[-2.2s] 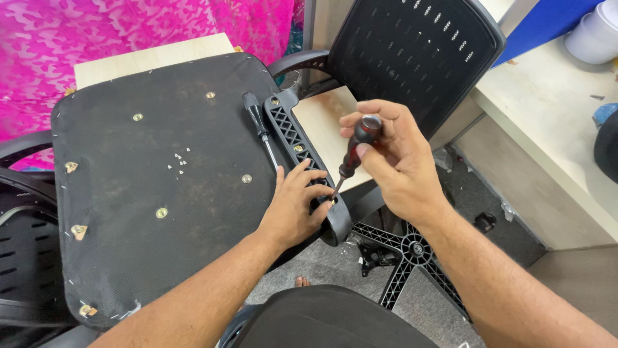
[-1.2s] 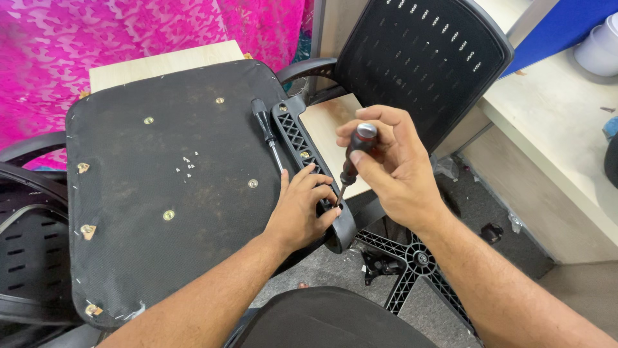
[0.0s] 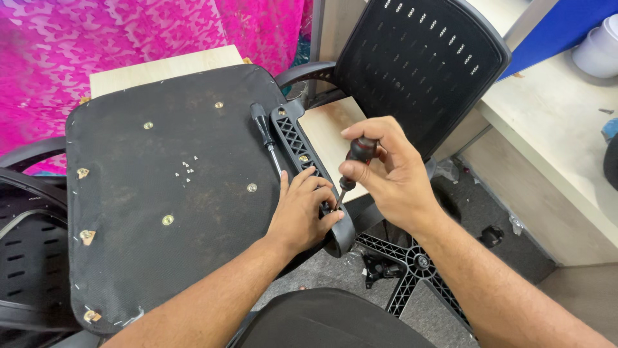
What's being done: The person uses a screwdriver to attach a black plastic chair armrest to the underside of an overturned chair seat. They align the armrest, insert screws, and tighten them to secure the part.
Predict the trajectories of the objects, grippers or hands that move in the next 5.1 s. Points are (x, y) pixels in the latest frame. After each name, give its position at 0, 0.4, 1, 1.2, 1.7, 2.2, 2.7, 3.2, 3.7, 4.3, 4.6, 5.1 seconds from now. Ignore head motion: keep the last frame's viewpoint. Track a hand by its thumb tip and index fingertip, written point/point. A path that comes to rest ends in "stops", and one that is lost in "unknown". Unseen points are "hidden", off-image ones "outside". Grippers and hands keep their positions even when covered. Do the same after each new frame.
red and black screwdriver: (353, 169) (355, 167) (356, 169) (358, 167) (397, 141) (369, 231) stops
long metal bolt: (334, 211) (334, 211) (334, 211) (336, 211) hidden hidden hidden hidden (338, 202) (301, 182) (241, 175) (225, 179)
left hand: (338, 220)/(329, 213) (338, 220)/(329, 213) (338, 221)/(328, 213) (335, 220)/(336, 209) (342, 216)/(339, 210) (341, 215)/(338, 209) (345, 211)/(331, 208) (344, 213)/(327, 210) (352, 211)/(331, 204) (302, 188)/(295, 185) (244, 179)/(248, 175) (234, 183)/(227, 175)
right hand: (342, 167)/(346, 137) (358, 160)/(352, 130) (346, 172)/(351, 139) (360, 157)/(360, 130) (383, 146)/(407, 103) (345, 228)/(345, 200) (343, 220)/(343, 203) stops

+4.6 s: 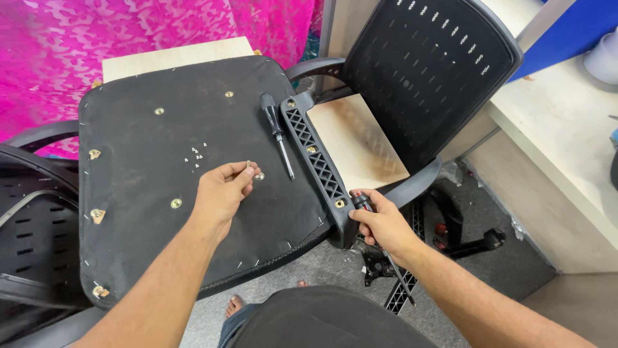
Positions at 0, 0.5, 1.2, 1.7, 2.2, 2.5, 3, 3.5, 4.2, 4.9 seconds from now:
red and black screwdriver: (375, 228) (372, 230) (375, 102) (328, 101) (329, 102) (324, 107) (325, 108) (330, 100) stops
long metal bolt: (249, 165) (233, 170) (239, 141) (246, 111) stops
left hand: (252, 169)/(256, 166) (242, 173)/(235, 165) (255, 168)/(250, 146) (322, 188)/(320, 165) (321, 190)/(321, 168) (321, 186)/(320, 168) (302, 160)/(296, 146) (302, 175)/(324, 134) (297, 166)/(318, 139) (304, 160)/(321, 134)
right hand: (352, 214)/(350, 194) (349, 214)/(348, 196) (379, 92)/(401, 59) (323, 90)/(337, 64) (332, 89)/(334, 65) (332, 70)/(324, 85) (334, 66)/(327, 97) (344, 51)/(333, 78) (338, 51)/(329, 73) (334, 57)/(332, 82)

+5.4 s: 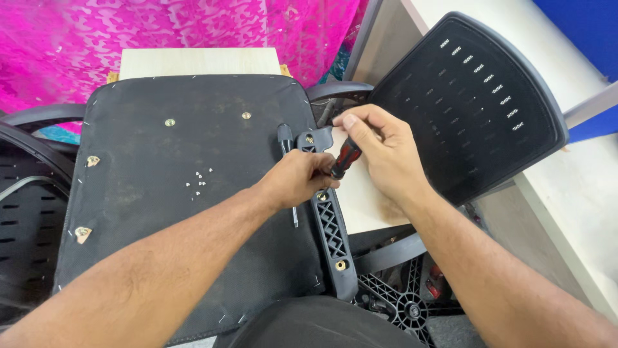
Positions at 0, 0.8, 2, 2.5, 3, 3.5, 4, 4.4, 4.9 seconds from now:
red and black screwdriver: (345, 159) (341, 170) (351, 169) (355, 161) (322, 202) (243, 228) (254, 222) (270, 229) (270, 229)
black screwdriver: (287, 145) (287, 145) (287, 145) (286, 165) (270, 133) (161, 132) (235, 140) (328, 141) (357, 172)
left hand: (336, 185)/(329, 178) (335, 196)/(330, 187) (338, 196)/(334, 183) (300, 149)/(283, 136) (279, 115)/(258, 94) (154, 102)/(162, 95) (227, 117)/(204, 94) (338, 137)/(314, 70) (337, 180)/(339, 173)
right hand: (345, 124)/(337, 123) (338, 173)/(325, 150) (366, 129)/(360, 157) (346, 146)/(356, 138) (339, 217)/(345, 207) (268, 264)/(267, 250) (293, 234)/(289, 218) (338, 115)/(347, 79) (345, 142)/(377, 107)

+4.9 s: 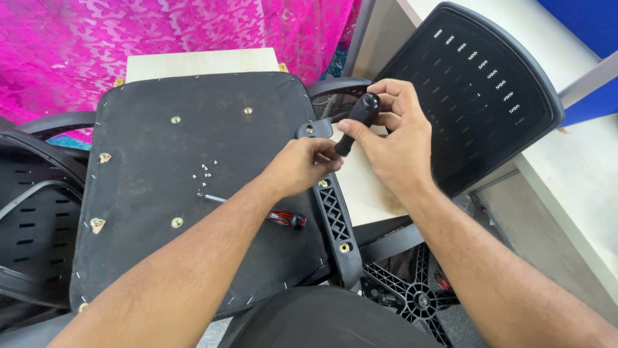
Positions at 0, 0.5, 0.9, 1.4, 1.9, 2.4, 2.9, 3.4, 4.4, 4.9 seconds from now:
black screwdriver: (351, 130) (352, 135) (354, 136) (352, 141) (343, 140) (338, 141) (337, 143) (344, 136) (349, 134) (355, 134)
left hand: (337, 166)/(339, 160) (335, 165)/(344, 165) (335, 165)/(346, 164) (338, 170)/(342, 170) (336, 170)/(335, 168) (335, 170)/(333, 167) (336, 172)/(332, 163) (337, 172)/(335, 169) (314, 186)/(324, 171) (318, 187)/(320, 176)
right hand: (342, 125)/(370, 90) (341, 124)/(357, 98) (341, 123)/(355, 98) (343, 136)/(345, 107) (352, 89)/(347, 116) (338, 110)/(326, 98) (348, 117)/(334, 102) (353, 117)/(348, 89) (342, 134)/(352, 94) (360, 130)/(362, 88)

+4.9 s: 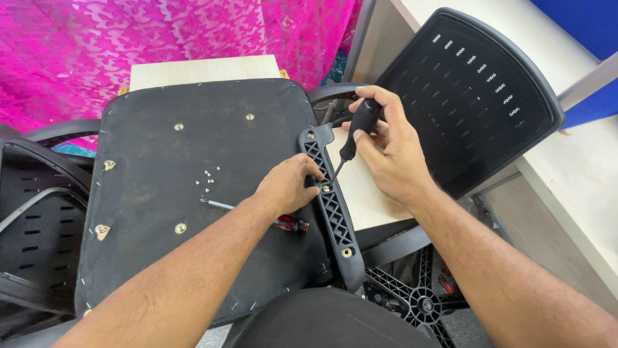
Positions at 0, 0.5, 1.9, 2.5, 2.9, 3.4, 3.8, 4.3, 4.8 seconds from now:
left hand: (317, 192)/(320, 180) (318, 193)/(320, 182) (327, 190)/(326, 184) (320, 191)/(322, 181) (320, 191)/(323, 181) (319, 190)/(322, 182) (318, 176)/(330, 161) (345, 174)/(334, 170) (344, 172)/(341, 170)
right hand: (359, 136)/(360, 94) (355, 137)/(359, 97) (353, 140)/(353, 104) (348, 130)/(344, 106) (348, 126)/(350, 95) (338, 129)/(345, 102) (350, 118)/(340, 94) (335, 125)/(336, 93) (336, 126)/(332, 108)

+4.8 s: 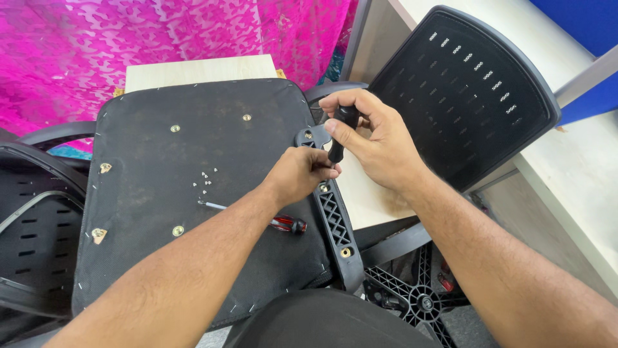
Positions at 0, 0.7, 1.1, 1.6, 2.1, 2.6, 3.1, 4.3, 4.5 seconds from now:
black screwdriver: (339, 144) (347, 142) (347, 142) (343, 141) (352, 140) (350, 140) (342, 139) (342, 141) (347, 139)
right hand: (330, 127)/(327, 109) (342, 128)/(345, 96) (350, 130)/(341, 97) (337, 130)/(333, 97) (346, 121)/(344, 86) (346, 127)/(342, 87) (338, 131)/(338, 89) (335, 131)/(333, 95) (345, 122)/(340, 93)

